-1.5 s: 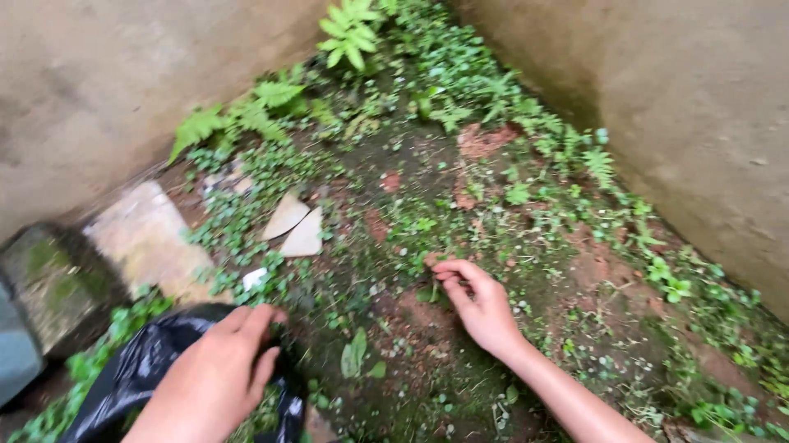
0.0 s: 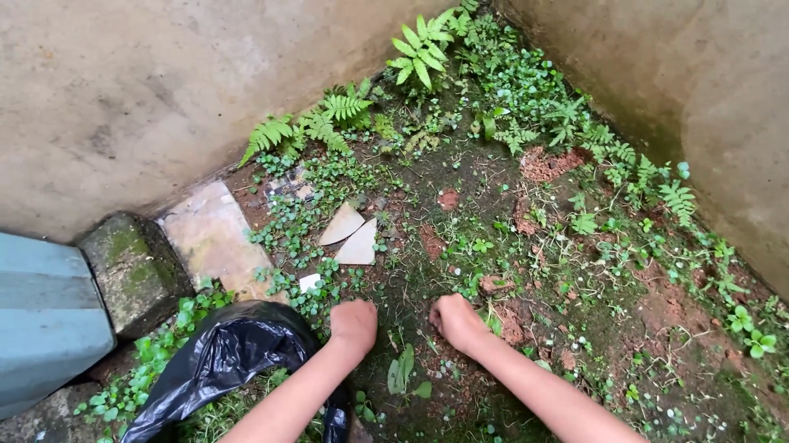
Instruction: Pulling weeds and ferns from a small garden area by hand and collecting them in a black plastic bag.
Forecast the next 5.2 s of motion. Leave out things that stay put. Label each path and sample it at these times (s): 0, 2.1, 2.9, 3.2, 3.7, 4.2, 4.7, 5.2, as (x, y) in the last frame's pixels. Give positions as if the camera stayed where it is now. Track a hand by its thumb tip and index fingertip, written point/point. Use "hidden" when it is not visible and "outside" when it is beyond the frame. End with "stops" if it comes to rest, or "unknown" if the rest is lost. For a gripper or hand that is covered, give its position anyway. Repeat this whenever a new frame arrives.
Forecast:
handful of small leafy weeds: hidden hidden hidden hidden hidden hidden (360, 201) (327, 192)
left hand: (367, 326)/(361, 328) (210, 419)/(190, 423) (382, 321)/(377, 322) (350, 285)/(346, 281) (328, 279)/(323, 283) (325, 295)/(327, 304) (300, 224)/(285, 210) (311, 218)/(311, 217)
right hand: (439, 331)/(436, 334) (428, 328)/(396, 297) (429, 315)/(434, 319) (416, 324)/(422, 335) (382, 263)/(381, 266) (360, 281)/(356, 284) (354, 205)/(354, 201) (335, 189)/(334, 188)

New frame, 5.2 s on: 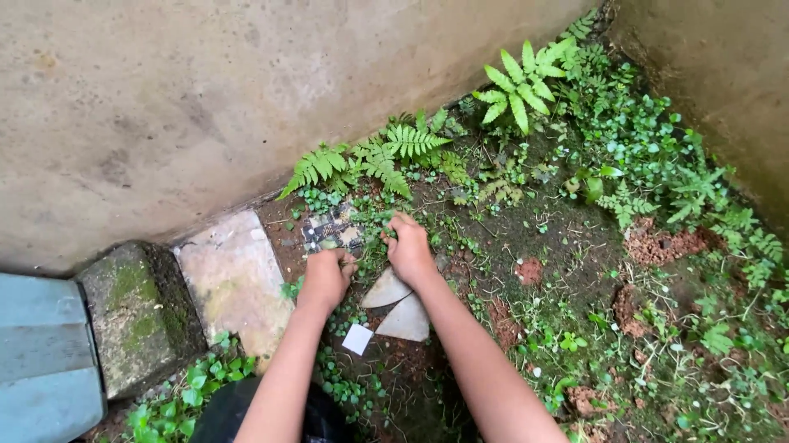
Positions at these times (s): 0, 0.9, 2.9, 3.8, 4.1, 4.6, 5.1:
handful of small leafy weeds: (376, 240) outside hidden hidden hidden hidden hidden
handful of dark green weeds: hidden hidden hidden (783, 286) (786, 266) (635, 163) (698, 169)
left hand: (354, 268)/(353, 266) outside unknown
right hand: (388, 239)/(387, 239) outside outside outside/(772, 303) (781, 273)/(776, 257) (644, 181)/(635, 167) (693, 178)/(693, 157)

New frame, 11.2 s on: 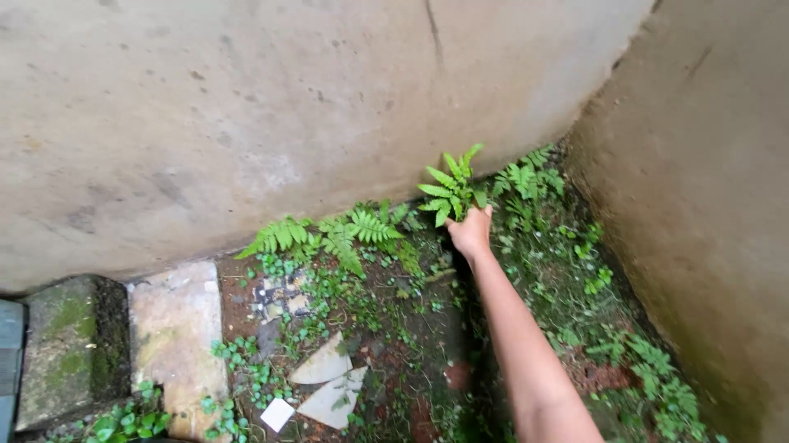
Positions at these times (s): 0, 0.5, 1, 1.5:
broad-leaved bright green fern: (452, 191) (471, 203) (376, 265) outside
right hand: (445, 221)/(464, 210) (475, 241)/(480, 221) (391, 316)/(393, 323) outside

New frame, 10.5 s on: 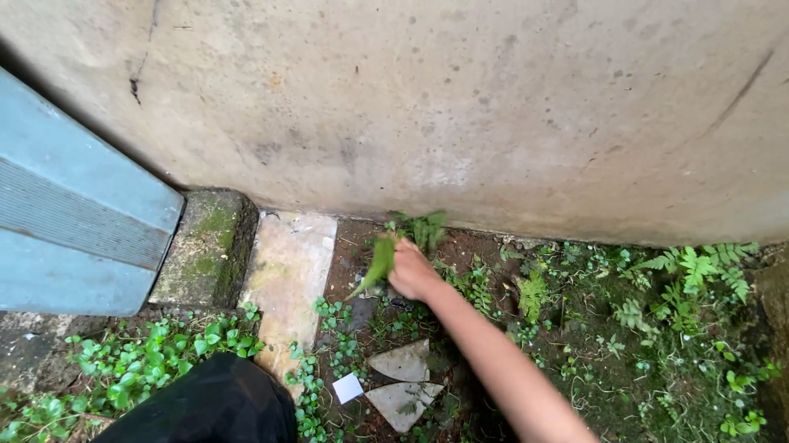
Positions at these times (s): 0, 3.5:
feathery green fern: (422, 229) (411, 256)
right hand: (403, 273)/(389, 272) (398, 333)/(418, 298)

